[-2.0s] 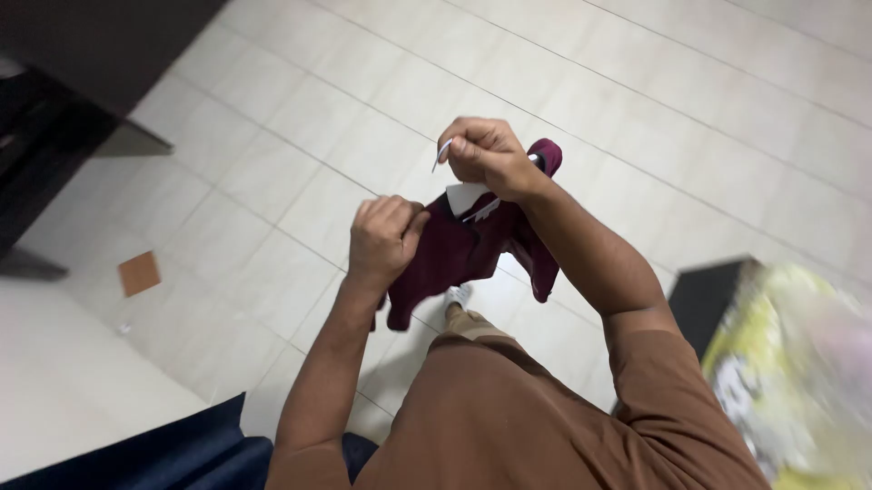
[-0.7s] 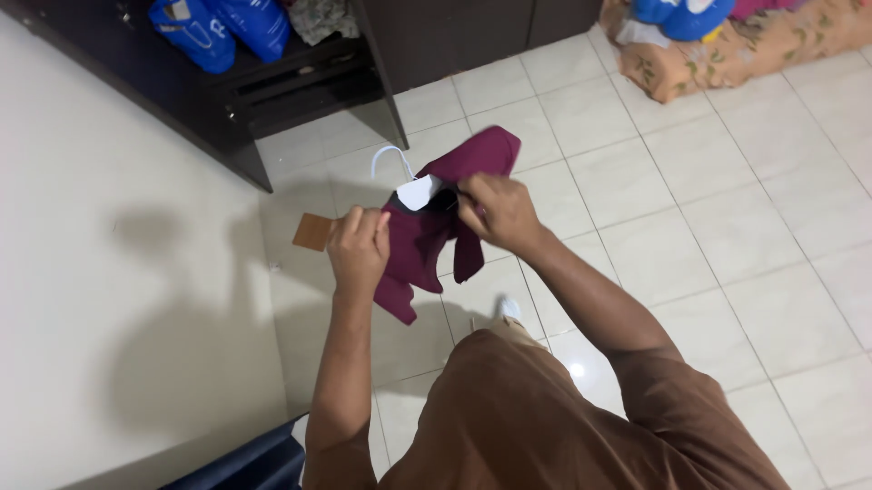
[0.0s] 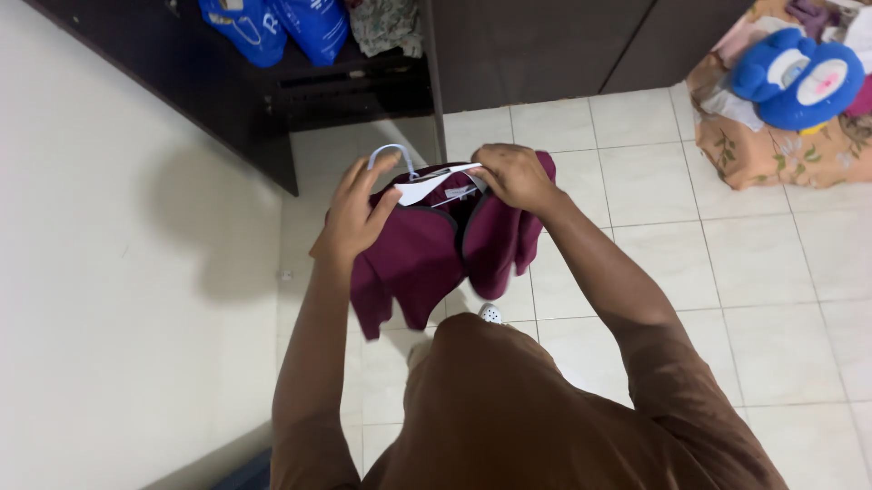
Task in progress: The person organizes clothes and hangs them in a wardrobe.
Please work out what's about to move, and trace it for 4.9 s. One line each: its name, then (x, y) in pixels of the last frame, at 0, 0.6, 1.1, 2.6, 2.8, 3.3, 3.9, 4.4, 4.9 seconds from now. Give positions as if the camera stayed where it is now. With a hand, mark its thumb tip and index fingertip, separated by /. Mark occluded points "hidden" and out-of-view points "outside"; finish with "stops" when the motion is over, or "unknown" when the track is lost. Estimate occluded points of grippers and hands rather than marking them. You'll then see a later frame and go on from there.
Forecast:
maroon jacket on white hanger: (439, 245) (410, 180) (353, 170) (332, 105) (322, 91) (303, 39) outside outside outside
left hand: (404, 186)/(395, 173) (346, 81)/(352, 106) (350, 60)/(339, 67) (228, 41)/(221, 46) (225, 32)/(221, 45) outside outside outside outside
right hand: (469, 169)/(478, 167) (426, 118)/(410, 106) (360, 72)/(351, 59) (315, 28)/(316, 21) (303, 7)/(286, 12) outside outside outside outside

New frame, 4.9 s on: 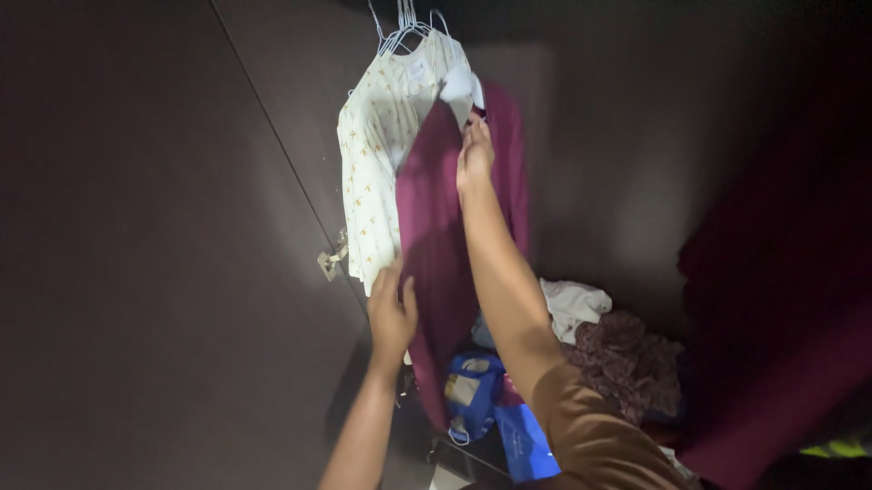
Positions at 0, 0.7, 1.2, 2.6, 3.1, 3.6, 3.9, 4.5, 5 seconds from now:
maroon jacket on white hanger: (456, 225) (481, 199) (450, 192) (441, 192) (460, 176) (460, 176) hidden hidden hidden
left hand: (409, 278)/(399, 255) (436, 150)/(423, 133) (410, 116)/(414, 95) (384, 261)/(360, 238) outside unknown
right hand: (478, 117)/(470, 111) (493, 86)/(485, 70) (459, 82)/(455, 67) (409, 227)/(420, 195) (473, 467)/(466, 446) outside outside outside unknown

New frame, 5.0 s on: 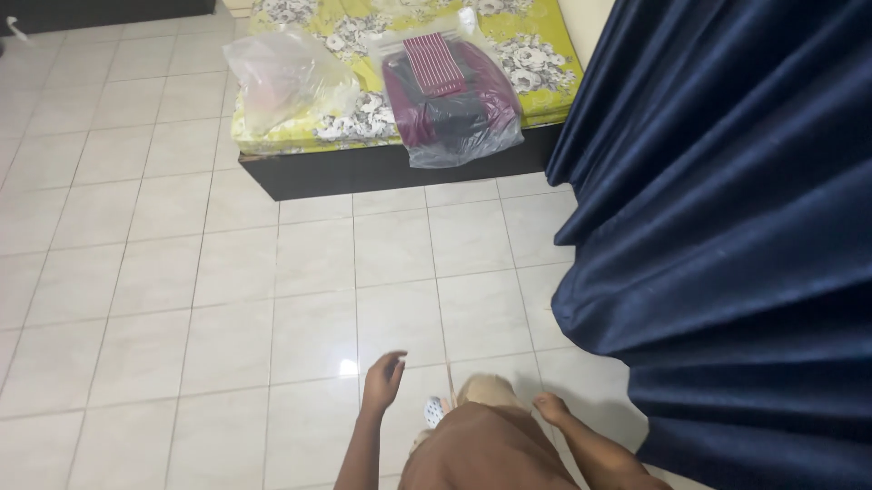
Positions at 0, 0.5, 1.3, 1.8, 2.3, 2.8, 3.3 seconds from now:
clear plastic garment cover: (447, 93) (447, 93) (447, 93) (450, 81) (442, 53) (443, 49) (437, 22)
striped maroon scarf on hanger: (433, 64) (433, 64) (433, 64) (435, 61) (432, 40) (438, 35) (427, 12)
maroon jacket and black trousers on hangers: (451, 103) (451, 103) (451, 103) (453, 95) (458, 62) (454, 60) (444, 34)
left hand: (403, 363)/(405, 354) (391, 177)/(393, 175) (380, 59)/(374, 59) (399, 54)/(389, 57) (408, 44)/(410, 45) (405, 24)/(404, 17) outside
right hand: (533, 400)/(534, 402) (497, 240)/(496, 242) (465, 145)/(467, 152) (465, 124)/(467, 128) outside (430, 1)/(429, 4) outside

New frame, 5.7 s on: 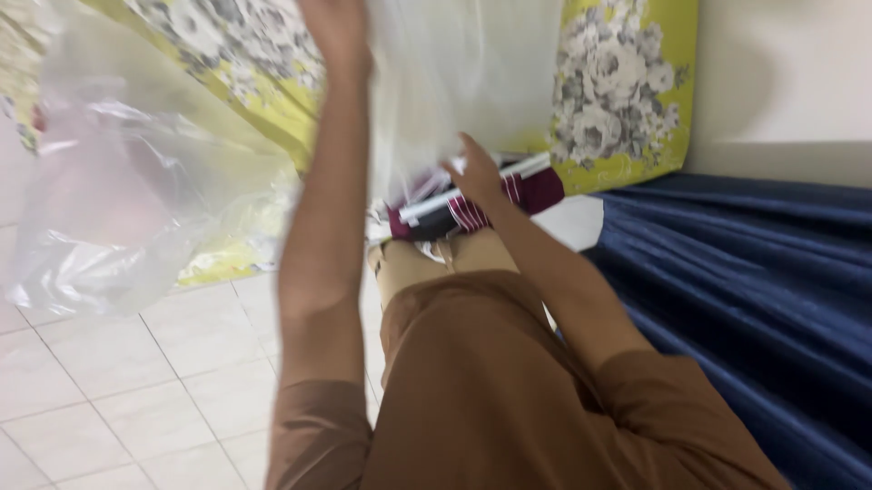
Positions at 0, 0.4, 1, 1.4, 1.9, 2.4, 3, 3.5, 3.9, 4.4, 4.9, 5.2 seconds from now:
clear plastic garment cover: (456, 82) (360, 48) (266, 30) stops
striped maroon scarf on hanger: (484, 204) (468, 191) (460, 197) (473, 202) (487, 95) (491, 79) (645, 134) (608, 231) (615, 217) (625, 194) (626, 184) (623, 178)
striped maroon scarf on hanger: hidden hidden hidden hidden hidden hidden (470, 125) (470, 125) (470, 125) (470, 115) (481, 122) (490, 122)
maroon jacket and black trousers on hangers: (456, 211) (440, 199) (444, 202) (444, 213) (462, 138) (469, 143) stops
left hand: (343, 4)/(336, 7) (216, 5)/outside (402, 222)/(375, 203) (413, 216)/(401, 207) (416, 76)/(389, 41) (433, 222)/(423, 205) (467, 160)/(467, 130) (469, 105)/(476, 97) (452, 62)/(451, 31) (446, 50)/(449, 29) (454, 52)/(446, 50) (458, 44)/(453, 39)
right hand: (442, 160)/(455, 137) (464, 132)/(464, 115) (479, 191)/(481, 150) (498, 192)/(504, 165) (521, 75)/(541, 38) (531, 52)/(540, 51) (699, 183)/(706, 180) (653, 253)/(657, 253) (650, 255)/(655, 253) (646, 242)/(649, 240) (644, 232)/(647, 229) (639, 228)/(642, 223)

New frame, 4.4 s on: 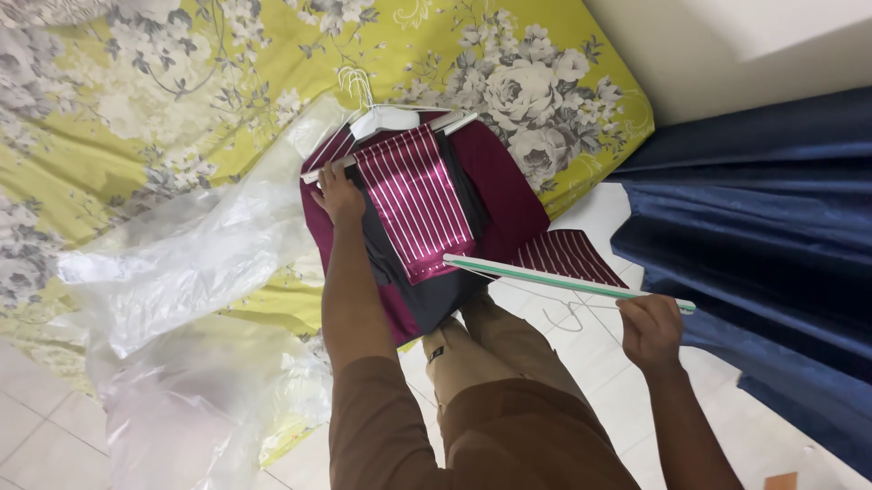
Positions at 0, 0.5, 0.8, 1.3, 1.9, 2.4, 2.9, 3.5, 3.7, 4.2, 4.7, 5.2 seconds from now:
striped maroon scarf on hanger: (565, 265) (557, 262) (549, 260) (518, 287) (419, 298) (399, 307) (580, 438) outside outside outside outside outside
striped maroon scarf on hanger: (413, 201) (423, 206) (427, 210) (423, 227) (394, 263) (396, 275) (524, 323) outside outside outside outside outside
left hand: (348, 181)/(340, 162) (352, 185)/(345, 187) (344, 188)/(337, 187) (347, 250)/(343, 247) (334, 326)/(325, 321) (333, 342)/(324, 350) (423, 463)/(412, 459) outside outside outside outside outside
right hand: (619, 303)/(618, 303) (607, 300)/(607, 300) (598, 299)/(596, 297) (566, 298)/(567, 295) (420, 250)/(418, 248) (433, 280)/(436, 272) (700, 367)/(712, 371) outside outside outside outside outside

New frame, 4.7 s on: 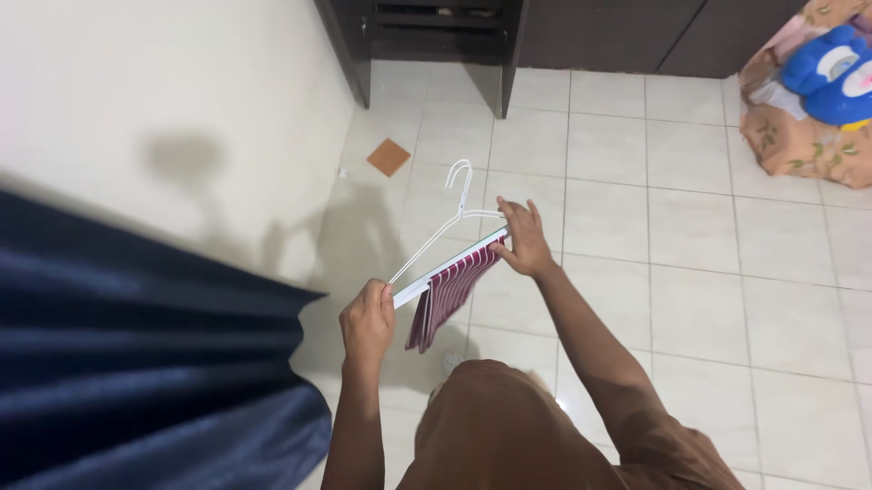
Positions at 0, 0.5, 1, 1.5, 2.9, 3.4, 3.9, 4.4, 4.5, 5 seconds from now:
striped maroon scarf on hanger: (452, 289) (439, 148) (430, 41) outside outside outside outside hidden hidden hidden
striped maroon scarf on hanger: (441, 291) (428, 149) (421, 38) outside outside outside outside hidden hidden hidden
left hand: (389, 285)/(384, 291) (390, 101)/(386, 109) outside outside outside outside outside (396, 101)/(388, 97) (371, 109)/(363, 106) (357, 229)/(350, 231)
right hand: (489, 243)/(501, 197) (475, 114)/(482, 66) outside outside outside outside outside (373, 56)/(362, 53) (354, 75)/(338, 75) (315, 221)/(310, 232)

